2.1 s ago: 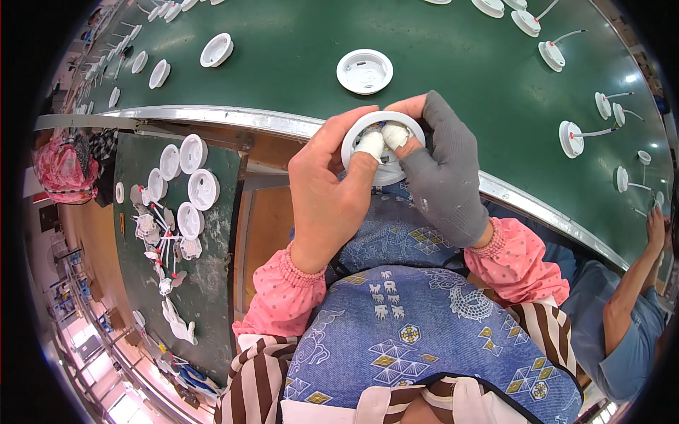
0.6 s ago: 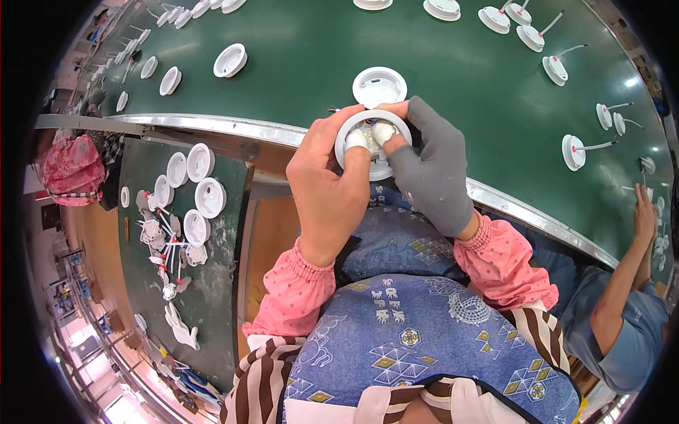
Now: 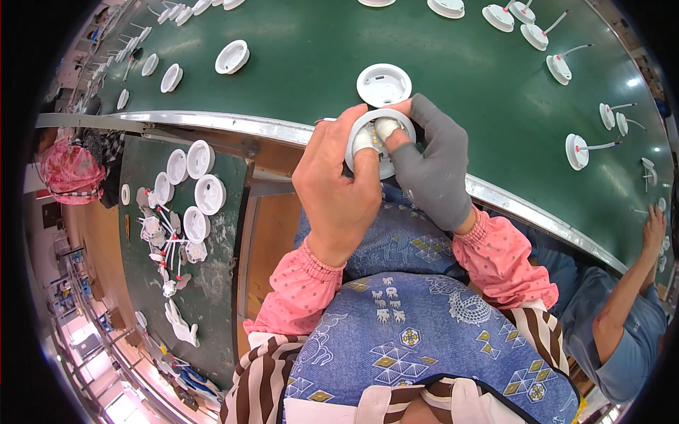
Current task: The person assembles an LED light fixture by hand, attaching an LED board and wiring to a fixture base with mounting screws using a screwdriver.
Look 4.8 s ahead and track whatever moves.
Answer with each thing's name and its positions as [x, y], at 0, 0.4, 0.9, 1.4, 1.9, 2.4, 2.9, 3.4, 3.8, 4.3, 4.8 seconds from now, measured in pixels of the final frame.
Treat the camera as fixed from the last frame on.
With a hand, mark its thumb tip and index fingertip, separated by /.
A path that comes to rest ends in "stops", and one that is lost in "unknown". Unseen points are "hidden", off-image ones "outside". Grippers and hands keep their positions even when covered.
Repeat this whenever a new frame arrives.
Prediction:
white round light fixture with LED board and cable: [380, 143] [380, 127] [403, 176] [404, 198] [400, 185] [431, 179] [375, 153] [362, 118] [371, 117] [384, 107] [532, 84]
left hand: [360, 143]/[362, 113] [329, 136]/[329, 92] [360, 156]/[369, 140] [358, 185]/[379, 176] [354, 176]/[374, 165] [336, 181]/[352, 183] [361, 170]/[359, 122] [349, 131]/[346, 90] [357, 121]/[360, 83] [359, 117]/[368, 75] [279, 133]/[276, 104]
right hand: [389, 132]/[388, 119] [390, 112]/[386, 108] [407, 214]/[396, 115] [418, 232]/[392, 161] [410, 214]/[389, 153] [449, 209]/[418, 132] [389, 149]/[390, 126] [383, 120]/[382, 109] [386, 109]/[388, 96] [398, 103]/[393, 92] [533, 90]/[539, 76]

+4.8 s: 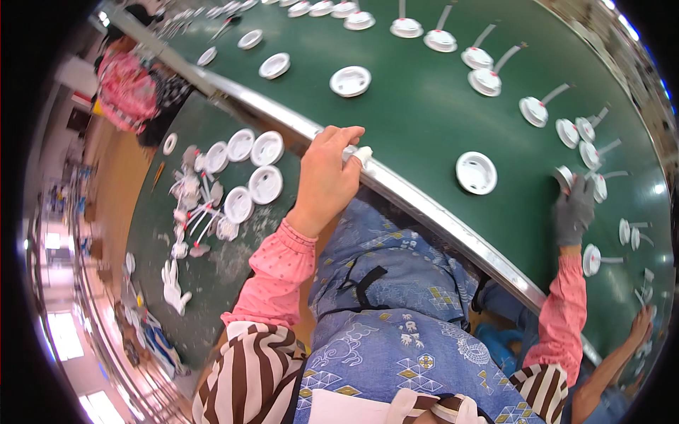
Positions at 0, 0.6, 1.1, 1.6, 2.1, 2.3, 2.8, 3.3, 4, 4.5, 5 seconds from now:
white round light fixture with LED board and cable: [564, 180] [565, 194] stops
white round fixture base: [476, 173] [476, 173] [476, 173] [476, 173] [476, 173] [476, 173] [476, 173] [475, 188] [485, 170] [484, 176] [491, 177]
LED board with white cable: hidden hidden [180, 184] [273, 148] [454, 231] [497, 244] [579, 274] [570, 253] [565, 235] [535, 226] [530, 232]
left hand: [356, 159]/[362, 133] [203, 191]/[202, 185] [199, 186]/[196, 186] [241, 191]/[240, 177] [428, 233]/[424, 248] [437, 250]/[441, 245] [427, 244]/[446, 239] [468, 209]/[485, 166] [464, 209]/[475, 146] [472, 197]/[486, 150] [474, 194]/[498, 150]
right hand: [564, 185]/[572, 174] [509, 204]/[500, 181] [435, 222]/[412, 199] [351, 184]/[341, 137] [473, 238]/[453, 220] [510, 245]/[496, 235] [584, 277]/[576, 263] [574, 262]/[569, 245] [572, 235]/[564, 223] [542, 227]/[539, 217] [534, 246]/[533, 224]

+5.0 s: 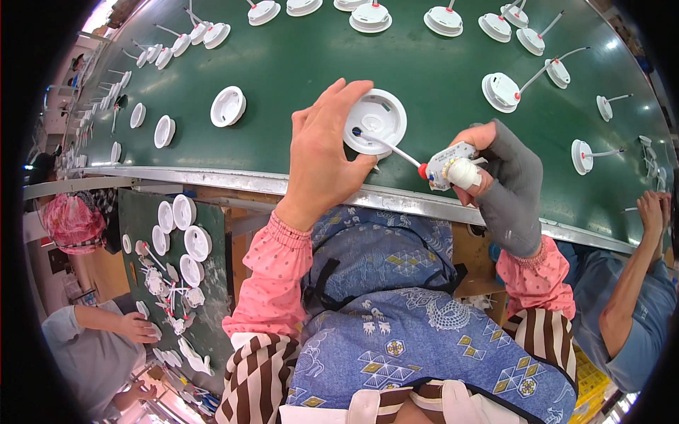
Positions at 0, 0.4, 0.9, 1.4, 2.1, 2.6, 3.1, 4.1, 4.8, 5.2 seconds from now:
white round fixture base: [375, 122] [400, 140] [396, 146] [395, 159] [368, 223] [341, 232] [338, 220] [306, 206] [315, 209] [303, 187]
LED board with white cable: [450, 166] [421, 138] [400, 149] [397, 162] [387, 215] [357, 224] [355, 213] [312, 209] [319, 207] [306, 184]
left hand: [373, 148]/[367, 88] [394, 171]/[397, 98] [397, 169]/[391, 100] [361, 178]/[365, 101] [330, 233]/[358, 222] [317, 242]/[336, 235] [313, 238]/[325, 224] [314, 220]/[292, 177] [300, 207]/[297, 183] [294, 203]/[279, 168]
right hand: [464, 181]/[449, 154] [435, 152]/[431, 130] [417, 168]/[415, 137] [414, 182]/[411, 148] [383, 251]/[364, 190] [351, 267]/[341, 200] [344, 249]/[330, 185] [345, 203]/[324, 189] [338, 195]/[322, 174] [320, 186]/[320, 171]

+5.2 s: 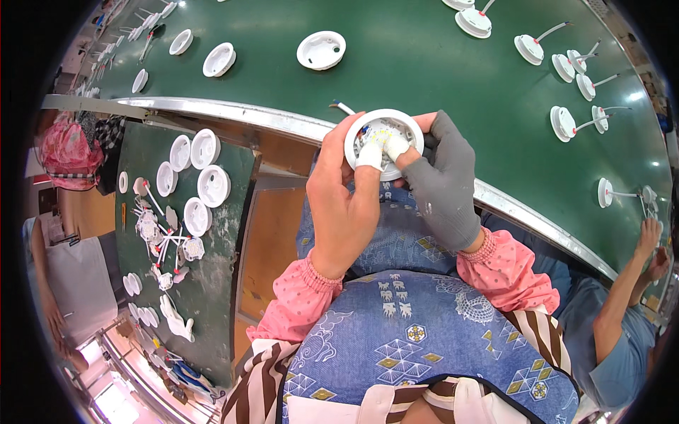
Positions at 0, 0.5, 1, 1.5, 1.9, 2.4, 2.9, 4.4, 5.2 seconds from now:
white round fixture base: [384, 144] [390, 167] [394, 168] [400, 162] [401, 157] [405, 151] [404, 150] [394, 139] [377, 132]
LED board with white cable: [383, 143] [390, 167] [394, 168] [400, 163] [400, 159] [405, 153] [404, 147] [395, 139] [378, 131]
left hand: [365, 159]/[359, 118] [373, 163]/[381, 132] [374, 164]/[382, 137] [380, 158]/[392, 128] [375, 157]/[387, 127] [388, 154]/[398, 123] [385, 145]/[391, 124] [383, 136]/[386, 117] [364, 131]/[362, 114]
right hand: [398, 149]/[398, 135] [405, 153]/[396, 139] [407, 157]/[398, 143] [414, 146]/[410, 137] [413, 146]/[410, 132] [417, 143]/[415, 133] [417, 146]/[409, 128] [413, 137]/[405, 117] [388, 117]/[380, 110]

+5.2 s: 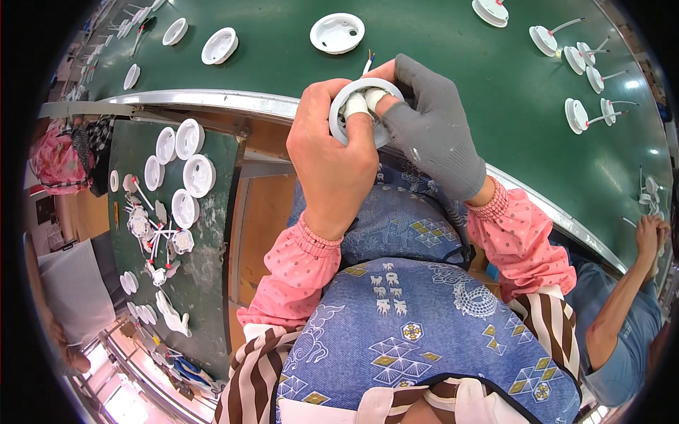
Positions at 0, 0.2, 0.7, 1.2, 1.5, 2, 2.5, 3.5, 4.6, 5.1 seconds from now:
white round fixture base: [366, 112] [366, 116] [366, 113] [351, 95] [348, 98] [354, 111] [367, 80] [375, 92] [475, 25] [488, 32]
LED board with white cable: [367, 111] [367, 114] [368, 110] [350, 94] [349, 94] [357, 109] [365, 79] [374, 95] hidden hidden
left hand: [352, 112]/[350, 94] [351, 112]/[349, 92] [348, 121]/[344, 107] [333, 100]/[335, 80] [339, 101]/[339, 82] [341, 107]/[347, 97] [346, 102]/[349, 76] [352, 94]/[361, 74] [374, 78]/[363, 32] [150, 198]/[148, 197]
right hand: [378, 95]/[370, 89] [376, 96]/[369, 92] [370, 98]/[366, 95] [368, 91]/[357, 76] [368, 90]/[356, 76] [375, 107]/[358, 82] [383, 81]/[370, 66] [391, 85]/[384, 68] [477, 36]/[476, 20] [422, 52]/[392, 27]

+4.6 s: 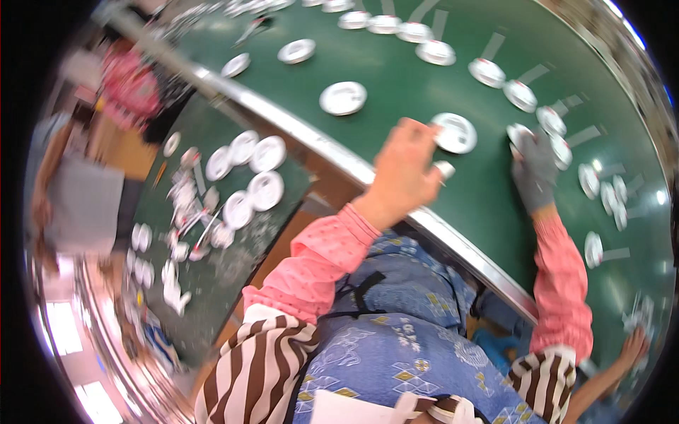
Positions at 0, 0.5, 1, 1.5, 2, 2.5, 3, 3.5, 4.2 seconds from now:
white round fixture base: [520, 139] [528, 147] [537, 155] stops
white round fixture base: [454, 132] [454, 132] [454, 132] [454, 132] [454, 132] [454, 132] [449, 170] [449, 186] [466, 210]
LED board with white cable: [191, 158] [190, 161] [241, 179] [504, 275] [546, 288] [562, 279] [556, 243] [510, 236] [495, 203]
left hand: [434, 168]/[438, 130] [205, 178]/[202, 175] [238, 221]/[253, 217] [379, 261]/[399, 257] [440, 238]/[445, 235] [444, 193]/[448, 185] [441, 200]/[441, 141] [432, 212]/[457, 163] [447, 233]/[480, 181]
right hand: [519, 149]/[522, 135] [474, 162]/[460, 139] [321, 211]/[300, 145] [508, 271]/[497, 259] [536, 284]/[538, 277] [560, 277]/[555, 270] [552, 245]/[552, 237] [507, 243]/[503, 235] [492, 212]/[491, 193]

